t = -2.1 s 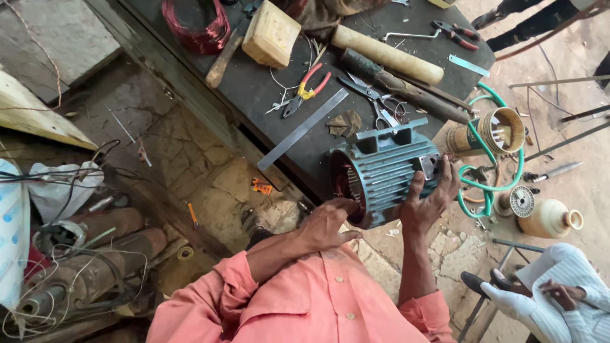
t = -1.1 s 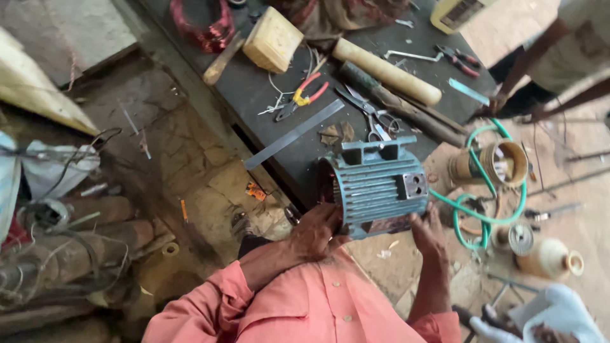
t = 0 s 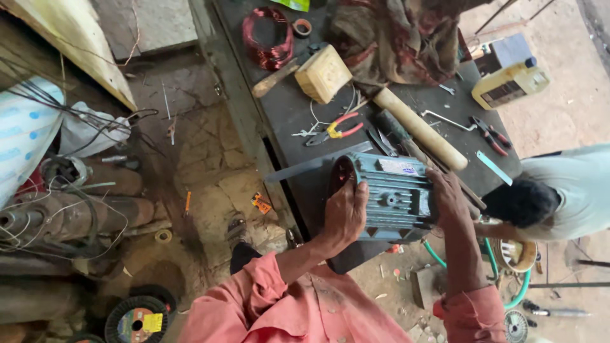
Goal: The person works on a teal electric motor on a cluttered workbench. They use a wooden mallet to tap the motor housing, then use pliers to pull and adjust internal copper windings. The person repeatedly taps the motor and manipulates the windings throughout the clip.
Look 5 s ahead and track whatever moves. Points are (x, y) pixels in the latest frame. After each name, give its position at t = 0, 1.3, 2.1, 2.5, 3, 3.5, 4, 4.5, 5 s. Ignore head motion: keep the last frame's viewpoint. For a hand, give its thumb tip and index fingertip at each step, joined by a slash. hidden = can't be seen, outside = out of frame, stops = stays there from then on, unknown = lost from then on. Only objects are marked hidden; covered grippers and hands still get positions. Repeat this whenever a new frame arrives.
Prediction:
teal electric motor: (385, 197) (387, 194) (359, 156) (368, 169) (378, 166) (425, 166) (355, 173) (440, 167) (441, 168)
left hand: (363, 181)/(365, 175) (340, 200)/(344, 195) (308, 176)/(310, 173) (304, 167)/(311, 168) (276, 170)/(280, 171) (273, 177)/(276, 179) (266, 177)/(269, 181) (301, 186)/(292, 183) (445, 186)/(449, 175)
right hand: (430, 170)/(420, 180) (392, 193)/(392, 180) (408, 187)/(415, 173) (428, 162)/(418, 161) (404, 177)/(396, 176) (468, 176)/(447, 161) (423, 241)/(417, 230) (458, 216)/(472, 166) (450, 158)/(454, 151)

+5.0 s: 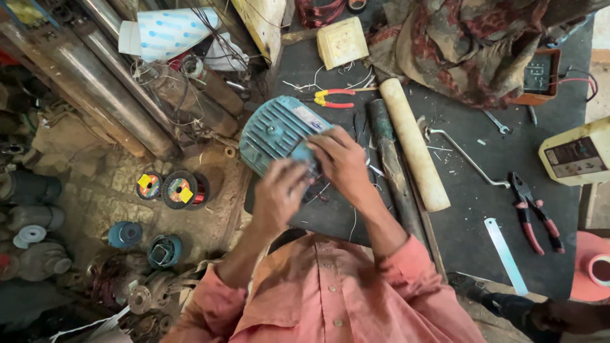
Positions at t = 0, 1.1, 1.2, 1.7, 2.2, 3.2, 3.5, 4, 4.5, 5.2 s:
left hand: (307, 179)/(305, 164) (307, 217)/(310, 201) (284, 217)/(286, 204) (317, 226)/(329, 201) (318, 229)/(326, 197) (304, 222)/(304, 197) (315, 225)/(319, 196) (315, 221)/(317, 194) (325, 220)/(326, 195) (326, 223)/(329, 200)
right hand: (312, 148)/(311, 138) (311, 231)/(315, 208) (325, 216)/(323, 206) (307, 216)/(303, 192) (328, 211)/(324, 186) (308, 232)/(307, 199) (319, 220)/(320, 192) (324, 226)/(324, 202) (435, 207)/(441, 198) (526, 214)/(549, 204)

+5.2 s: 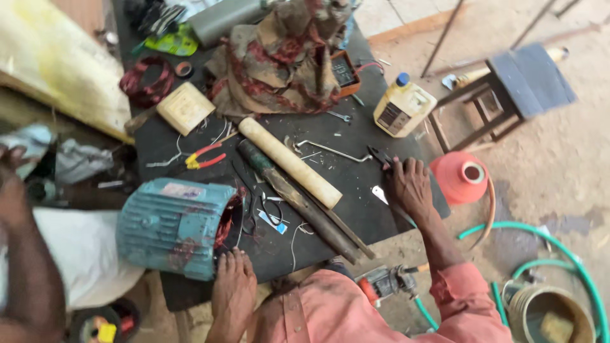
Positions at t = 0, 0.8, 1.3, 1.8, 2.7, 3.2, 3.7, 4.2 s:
red and black handled pliers: (391, 170) (236, 234) (231, 231) (232, 231) (230, 229) (227, 230) (228, 235) hidden
left hand: (249, 276)/(241, 252) (245, 249)/(220, 236) (242, 257)/(219, 246) (236, 250)/(217, 240) (236, 247)/(223, 234) (238, 254)/(226, 240) stops
right hand: (387, 174)/(395, 159) (259, 242)/(253, 228) (252, 239)/(244, 223) (252, 238)/(244, 224) (253, 236)/(245, 223) (250, 231)/(248, 224) (247, 236)/(248, 227) (246, 234)/(243, 226)

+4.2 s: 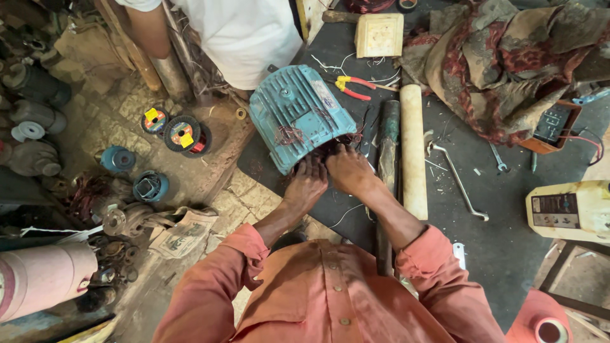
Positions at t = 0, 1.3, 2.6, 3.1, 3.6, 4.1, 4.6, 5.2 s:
red and black handled pliers: hidden hidden (329, 160) (359, 195) (384, 201) (371, 188) stops
left hand: (318, 177)/(317, 161) (317, 174)/(317, 157) (315, 180)/(316, 160) (311, 197)/(316, 177) (310, 192)/(317, 172) (311, 196)/(318, 176) (312, 187)/(313, 168) (310, 183)/(311, 167)
right hand: (334, 169)/(336, 160) (335, 167)/(339, 162) (336, 173)/(346, 169) (363, 206)/(373, 201) (391, 216)/(398, 210) (341, 177)/(344, 172) (313, 151)/(317, 142) (313, 152)/(318, 144)

